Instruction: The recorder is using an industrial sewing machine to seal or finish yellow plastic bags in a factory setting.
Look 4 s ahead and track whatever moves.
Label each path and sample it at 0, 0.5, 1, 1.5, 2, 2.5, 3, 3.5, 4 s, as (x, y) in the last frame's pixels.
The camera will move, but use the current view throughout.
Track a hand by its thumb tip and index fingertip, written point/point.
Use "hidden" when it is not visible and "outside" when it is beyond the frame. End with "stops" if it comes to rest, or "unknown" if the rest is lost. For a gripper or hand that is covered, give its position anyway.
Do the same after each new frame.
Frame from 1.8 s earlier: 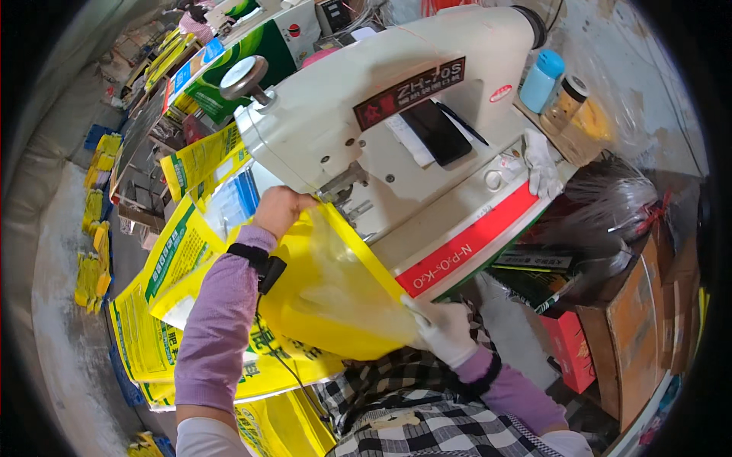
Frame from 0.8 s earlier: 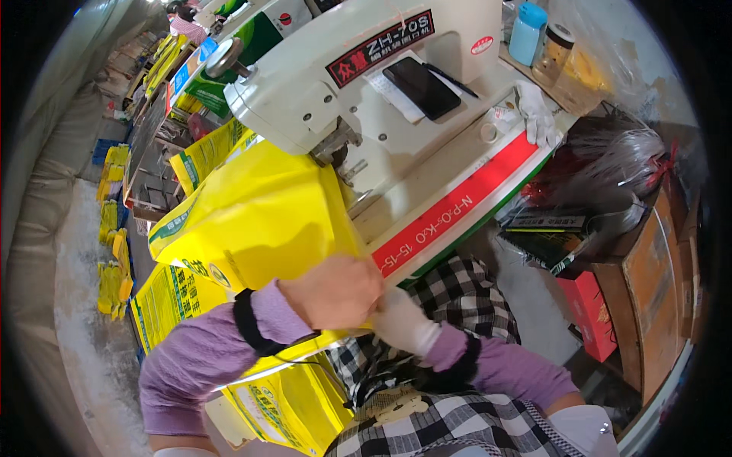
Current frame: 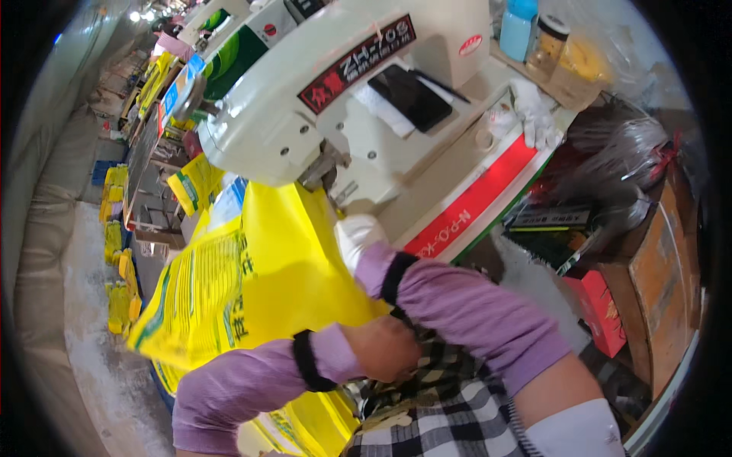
yellow printed fertilizer bag: (263, 274) (249, 286) (252, 270) (215, 237) (225, 303) (232, 310) stops
left hand: (388, 373)/(380, 361) (389, 358)/(387, 355) (381, 365)/(397, 341) (111, 301)/(108, 299) (299, 226)/(299, 207) (325, 241)/(313, 217) (323, 229)/(319, 227) (326, 239)/(330, 223) (339, 249)/(343, 236)
right hand: (346, 233)/(351, 240) (368, 286)/(362, 246) (339, 237)/(343, 235) (313, 291)/(322, 266) (367, 347)/(386, 341) (367, 347)/(392, 343) (368, 348)/(392, 342) (371, 350)/(394, 348) (372, 348)/(395, 349)

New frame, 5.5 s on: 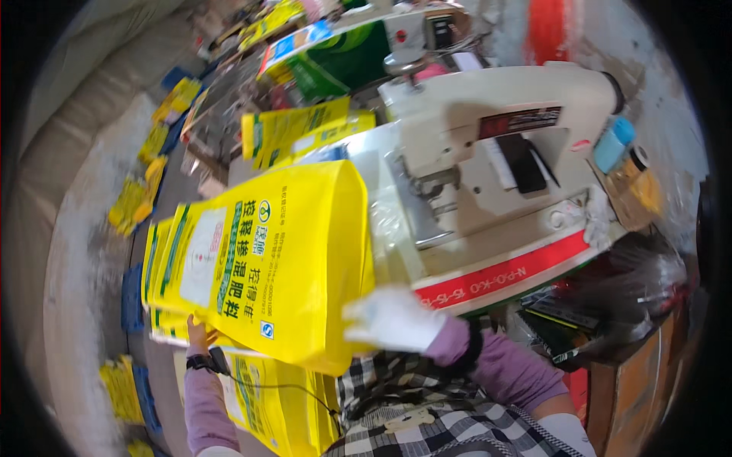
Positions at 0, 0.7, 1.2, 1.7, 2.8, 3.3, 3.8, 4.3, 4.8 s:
yellow printed fertilizer bag: (265, 260) (272, 294) (265, 307) (266, 401) (247, 392) stops
stack of yellow bags with clear liners: (160, 257) (160, 257) (160, 257) (160, 257) (167, 284) (187, 274) (191, 277) (197, 275) (201, 269)
left hand: (205, 317)/(204, 310) (290, 391)/(296, 384) (266, 403)/(271, 398) outside/(318, 456) (232, 297)/(245, 304) (234, 296)/(236, 298) (214, 297)/(219, 298) (211, 289)/(207, 297) (224, 288)/(226, 290)
right hand: (347, 317)/(358, 302) (324, 254)/(320, 223) (366, 295)/(347, 290) (332, 357)/(323, 354) (288, 292)/(271, 274) (290, 271)/(287, 265) (286, 262)/(292, 260) (286, 260)/(294, 258) (306, 259)/(305, 256)

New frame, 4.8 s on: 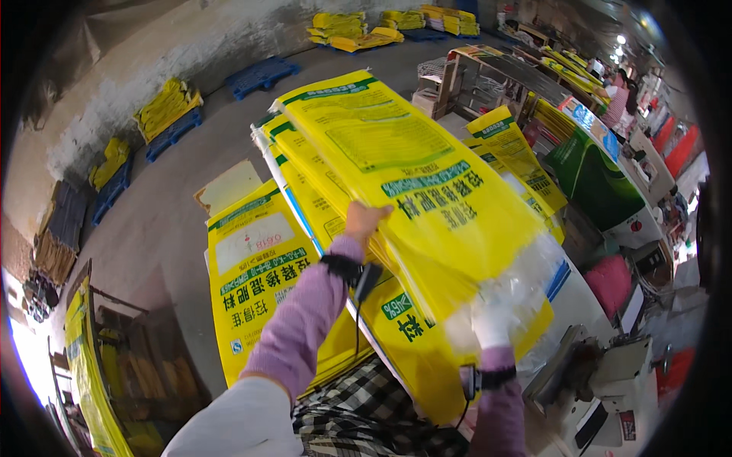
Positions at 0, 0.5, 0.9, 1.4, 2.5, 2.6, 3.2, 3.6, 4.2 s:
stack of yellow bags with clear liners: (423, 189) (500, 299) (601, 372) stops
yellow fertilizer bag with clear liner: hidden hidden (480, 280) (494, 289) (478, 284) (480, 285) (465, 297) (462, 311) (429, 306)
left hand: (391, 208)/(387, 209) (375, 288)/(360, 289) (485, 381)/(492, 377) (450, 428)/(456, 422) (478, 355)/(471, 359) (479, 356)/(470, 361) (413, 391)/(394, 388) (364, 385)/(373, 382) (266, 308)/(284, 285)
right hand: (480, 300)/(480, 295) (468, 400)/(478, 386) (493, 436)/(504, 429) (486, 405)/(480, 397) (465, 393)/(469, 381) (464, 395)/(468, 382) (424, 373)/(425, 363) (531, 363)/(557, 367) (473, 364)/(469, 349)

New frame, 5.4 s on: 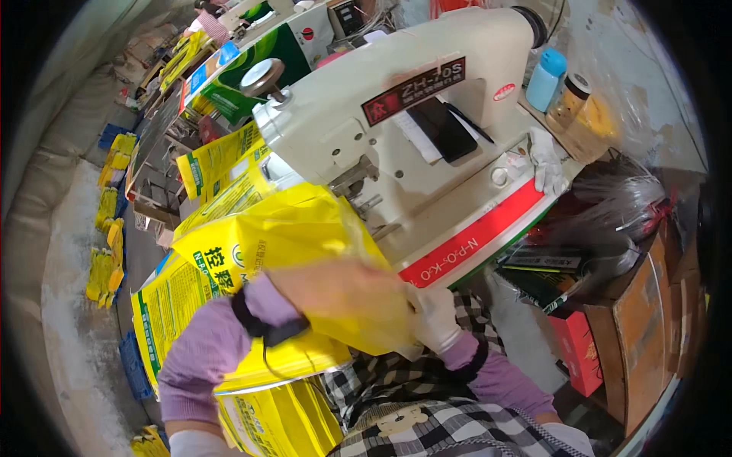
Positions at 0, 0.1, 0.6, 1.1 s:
yellow fertilizer bag with clear liner: (292, 251) (286, 262) (261, 261) (271, 260)
left hand: (346, 296)/(362, 274) (352, 375)/(363, 334) (342, 355)/(345, 353) (372, 306)/(363, 303)
right hand: (396, 300)/(386, 286) (394, 298)/(383, 282) (335, 302)/(323, 294) (353, 323)/(343, 302)

